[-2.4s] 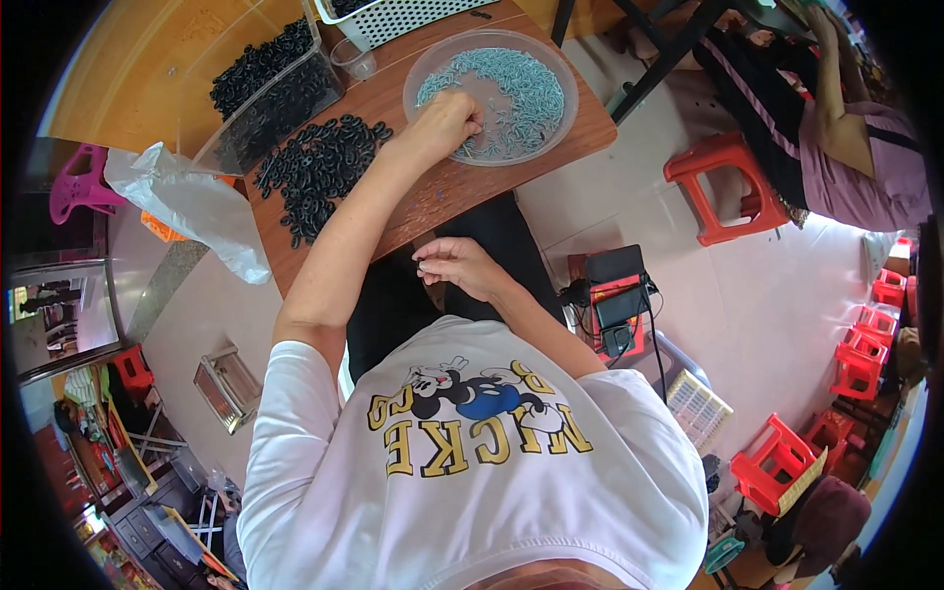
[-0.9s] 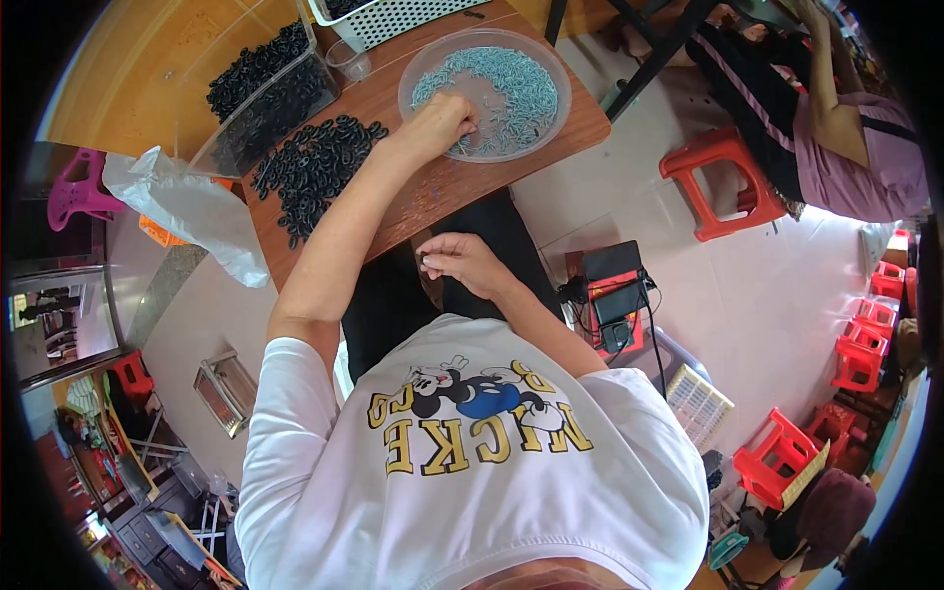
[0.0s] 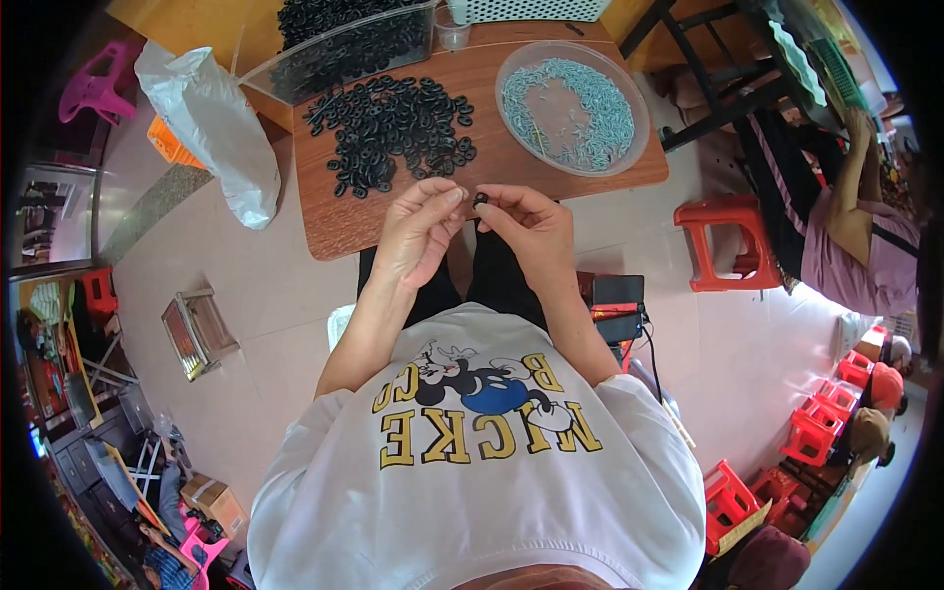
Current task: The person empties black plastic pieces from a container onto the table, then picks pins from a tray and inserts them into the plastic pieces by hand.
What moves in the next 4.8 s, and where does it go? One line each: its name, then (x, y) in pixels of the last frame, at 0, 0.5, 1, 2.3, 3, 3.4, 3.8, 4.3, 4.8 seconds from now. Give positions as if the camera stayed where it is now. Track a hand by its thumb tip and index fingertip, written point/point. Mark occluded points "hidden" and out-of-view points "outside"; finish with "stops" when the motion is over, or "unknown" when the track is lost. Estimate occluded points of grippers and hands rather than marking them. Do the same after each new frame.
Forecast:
small black plastic piece: (481, 199) (472, 206) (473, 218) (460, 231) (468, 223) (464, 222) (448, 212) (454, 218) (445, 231)
black oval plastic piece: hidden hidden hidden hidden hidden (417, 174) (429, 201) (427, 212) (438, 207)
left hand: (449, 196)/(450, 186) (449, 205)/(448, 195) (456, 221)/(457, 210) (444, 232)/(443, 204) (417, 183)/(419, 164) (414, 189)/(411, 171) (417, 211)/(422, 192) (423, 223)/(426, 197) (420, 213)/(426, 200)
right hand: (485, 210)/(483, 188) (476, 216)/(475, 197) (478, 227)/(476, 211) (464, 239)/(464, 232) (475, 231)/(474, 220) (470, 227)/(464, 216) (456, 217)/(452, 206) (460, 221)/(458, 209) (451, 233)/(451, 224)

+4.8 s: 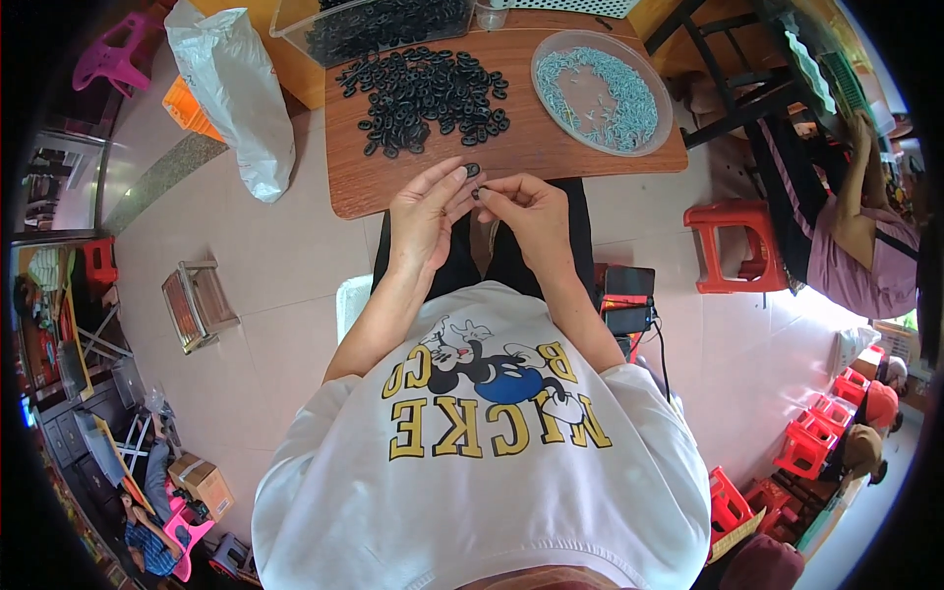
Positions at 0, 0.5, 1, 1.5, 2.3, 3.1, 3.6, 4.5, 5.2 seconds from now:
black oval plastic piece: (472, 170) (477, 180) (477, 187) (476, 192) (463, 197) hidden hidden hidden hidden
left hand: (455, 173)/(460, 162) (466, 189)/(469, 179) (472, 208)/(470, 180) (468, 208)/(471, 183) (462, 208)/(454, 170) (441, 206)/(443, 189) (441, 207)/(444, 191) (442, 208)/(444, 192) (433, 204)/(438, 189)
right hand: (484, 195)/(484, 187) (487, 191)/(487, 180) (485, 201)/(480, 174) (486, 207)/(481, 178) (478, 201)/(469, 187) (470, 88)/(469, 79) (479, 106)/(472, 92) (468, 96)/(467, 92) (453, 94)/(460, 87)

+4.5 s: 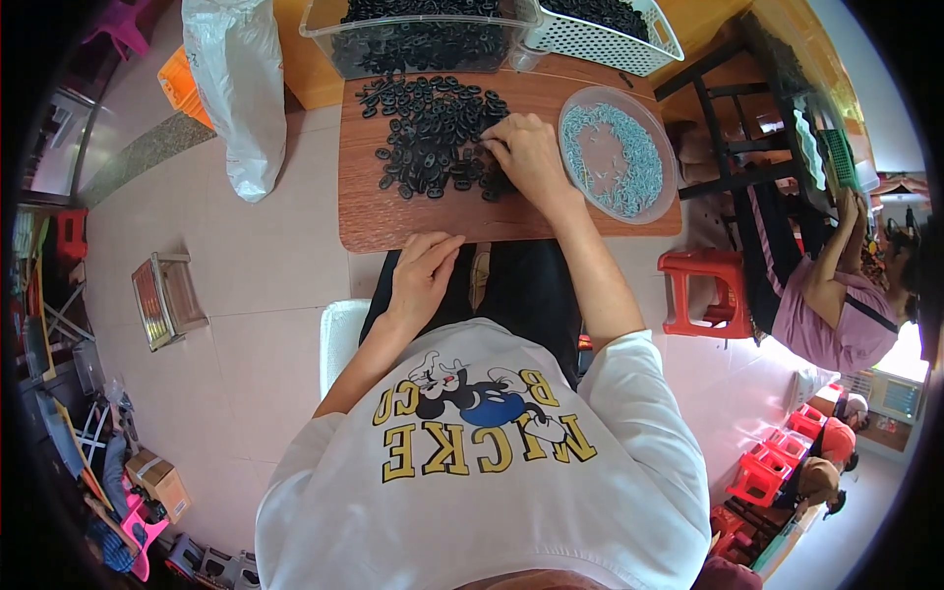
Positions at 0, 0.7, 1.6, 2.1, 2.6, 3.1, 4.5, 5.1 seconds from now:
small black plastic piece: hidden hidden hidden hidden hidden hidden (538, 205) (501, 227)
small light blue pin: hidden hidden hidden (609, 178) (564, 196) (502, 202) hidden hidden
left hand: (453, 254)/(458, 238) (445, 249)/(452, 235) (594, 172)/(587, 166) (604, 179)/(598, 178) (560, 198)/(559, 198) (501, 208)/(504, 200) (467, 214)/(470, 207) (475, 221)/(475, 209)
right hand: (492, 141)/(491, 136) (484, 141)/(490, 134) (507, 265)/(499, 261) (577, 259)/(567, 249) (571, 206)/(567, 201) (509, 207)/(504, 207) (548, 206)/(538, 197) (505, 236)/(502, 221)

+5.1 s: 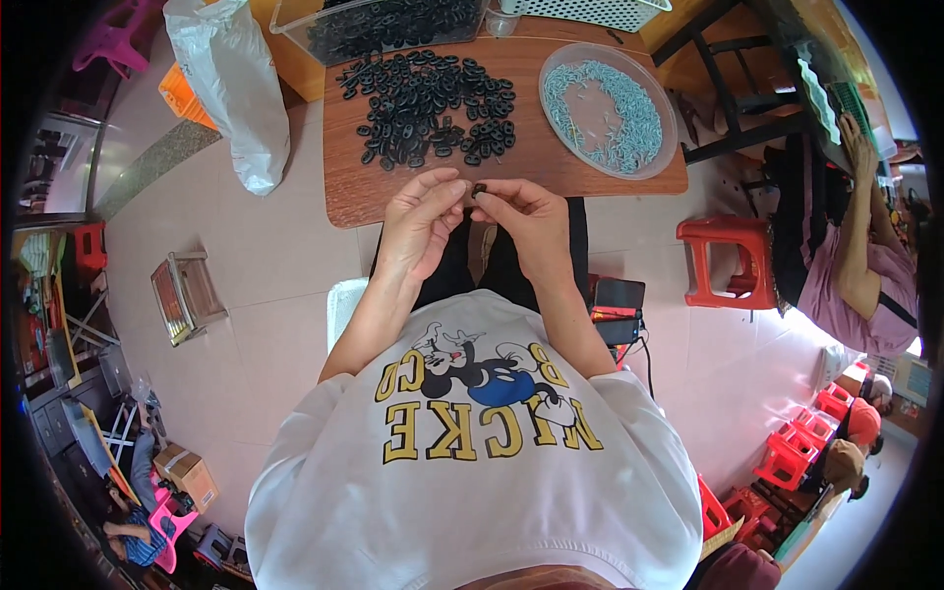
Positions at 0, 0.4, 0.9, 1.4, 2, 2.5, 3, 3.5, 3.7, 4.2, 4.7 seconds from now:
small black plastic piece: (479, 189) (479, 197) (480, 204) (477, 210) (469, 212) (471, 223) (495, 210) (490, 205) (486, 200) (488, 204) (490, 206)
black oval plastic piece: hidden hidden hidden hidden hidden hidden (473, 162) (465, 178) (464, 184) (471, 194) (474, 197)
left hand: (452, 185)/(452, 173) (457, 196)/(456, 180) (459, 206)/(457, 189) (460, 213)/(458, 193) (452, 211)/(452, 193) (460, 222)/(457, 195) (465, 172)/(466, 155) (454, 187)/(457, 175) (454, 191)/(455, 178) (457, 201)/(461, 187) (460, 204)/(466, 193)
right hand: (483, 197)/(481, 182) (483, 207)/(482, 194) (480, 215)/(483, 204) (479, 221)/(480, 211) (474, 219)/(474, 214) (476, 228)/(474, 225) (503, 216)/(501, 210) (496, 211)/(491, 203) (491, 203)/(487, 192) (492, 207)/(491, 198) (494, 212)/(493, 203)

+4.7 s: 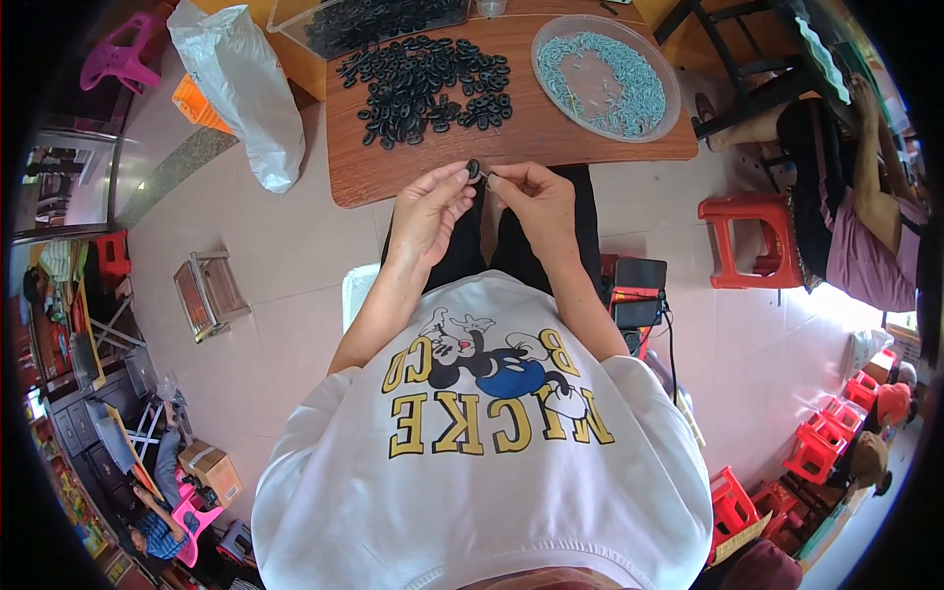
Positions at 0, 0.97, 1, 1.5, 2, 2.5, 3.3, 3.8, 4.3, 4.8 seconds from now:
small black plastic piece: (490, 176) (477, 187) (477, 187) (475, 191) (468, 192) (465, 199) (475, 181) hidden hidden hidden
black oval plastic piece: (474, 168) (468, 180) (468, 180) (472, 184) (468, 186) (463, 195) (473, 178) hidden hidden hidden
left hand: (459, 175)/(465, 164) (457, 188)/(462, 167) (457, 187)/(462, 167) (464, 191)/(468, 172) (465, 206)/(463, 179) (459, 213)/(459, 189) (445, 214)/(431, 171) (436, 200)/(441, 180) (450, 202)/(458, 191) (442, 205)/(450, 195)
right hand: (494, 181)/(493, 172) (487, 191)/(486, 182) (487, 191)/(486, 182) (482, 195)/(480, 173) (475, 201)/(471, 174) (470, 209)/(465, 183) (485, 176)/(476, 160) (502, 93)/(501, 85) (489, 119)/(489, 111) (463, 136)/(458, 123)

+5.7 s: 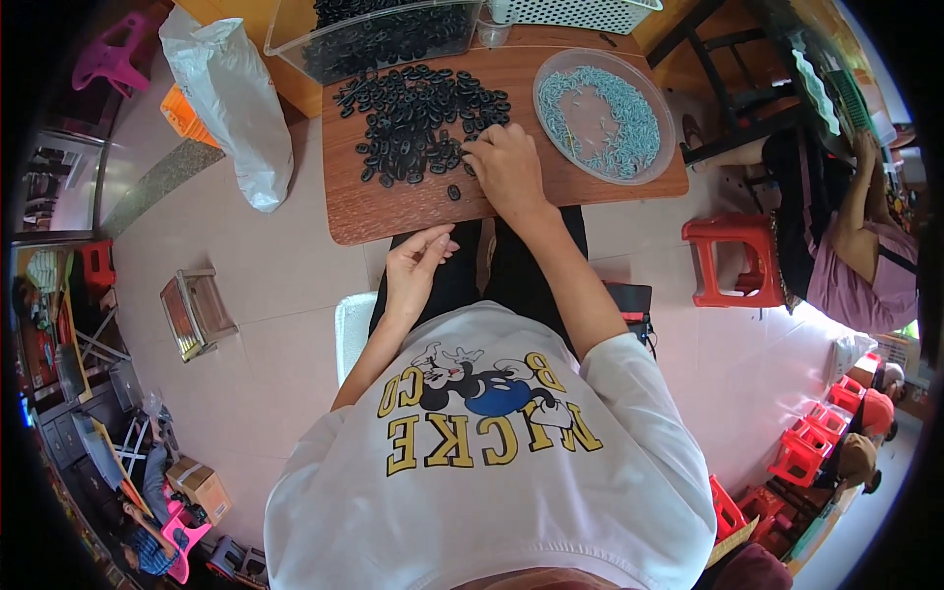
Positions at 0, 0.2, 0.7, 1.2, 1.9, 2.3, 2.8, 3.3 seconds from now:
black oval plastic piece: (454, 192) (454, 192) (458, 196) (468, 186) (483, 170) stops
small black plastic piece: hidden hidden (536, 135) (554, 210) (543, 192) (515, 187) (508, 184) (489, 194)
right hand: (471, 159)/(471, 150) (467, 156)/(472, 149) (535, 142)/(526, 130) (565, 212)/(554, 201) (552, 192)/(534, 183) (526, 184)/(512, 178) (517, 183)/(506, 174) (499, 196)/(489, 179)

